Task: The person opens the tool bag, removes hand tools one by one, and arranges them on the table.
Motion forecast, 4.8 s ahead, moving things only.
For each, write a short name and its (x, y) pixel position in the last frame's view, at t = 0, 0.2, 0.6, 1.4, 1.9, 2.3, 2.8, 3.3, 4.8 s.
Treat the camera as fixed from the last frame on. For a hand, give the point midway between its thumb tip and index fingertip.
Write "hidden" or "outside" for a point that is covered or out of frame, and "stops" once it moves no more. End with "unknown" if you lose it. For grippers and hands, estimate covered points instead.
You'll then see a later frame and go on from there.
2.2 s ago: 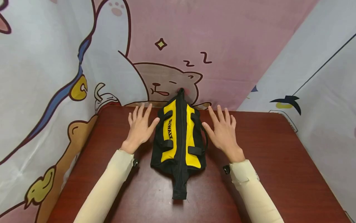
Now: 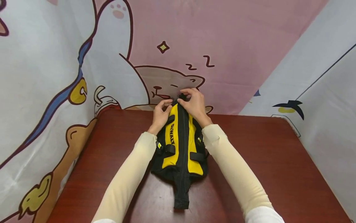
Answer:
right hand: (183, 95) (183, 96) (182, 97) (185, 97) (184, 96) (185, 93) (186, 93) (185, 102) (188, 143)

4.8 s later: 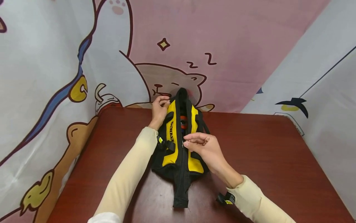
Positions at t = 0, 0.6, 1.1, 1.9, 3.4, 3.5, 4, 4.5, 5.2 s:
left hand: (173, 100) (173, 100) (173, 101) (173, 100) (182, 123) (180, 122) (173, 124) (160, 121) (155, 122)
right hand: (189, 142) (187, 162) (187, 174) (192, 166) (196, 149) (197, 150) (203, 152) (215, 151) (219, 149)

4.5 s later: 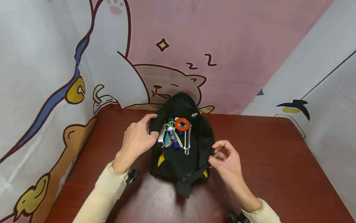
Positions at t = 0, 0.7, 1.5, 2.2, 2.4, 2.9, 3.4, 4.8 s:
right hand: (215, 154) (219, 152) (215, 136) (197, 108) (191, 107) (180, 113) (176, 122) (174, 135)

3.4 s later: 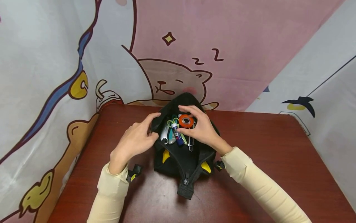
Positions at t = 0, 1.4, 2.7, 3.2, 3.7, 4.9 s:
blue and white glue stick: (177, 134) (177, 133) (177, 135) (178, 133) (183, 125) (226, 129)
right hand: (181, 119) (179, 132) (178, 136) (178, 132) (185, 125) (232, 129)

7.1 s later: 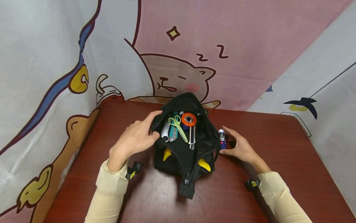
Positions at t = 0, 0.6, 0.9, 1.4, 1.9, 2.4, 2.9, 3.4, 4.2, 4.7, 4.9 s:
right hand: (226, 139) (225, 140) (226, 140) (230, 131) (232, 116) (224, 110) (208, 109) (196, 113) (185, 119) stops

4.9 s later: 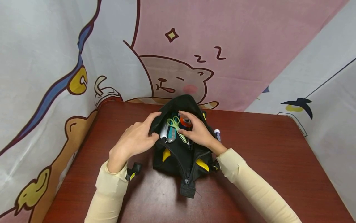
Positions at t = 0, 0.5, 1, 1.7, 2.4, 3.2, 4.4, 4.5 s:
round orange tape measure: (186, 121) (185, 121) (185, 121) (183, 125) (183, 126) stops

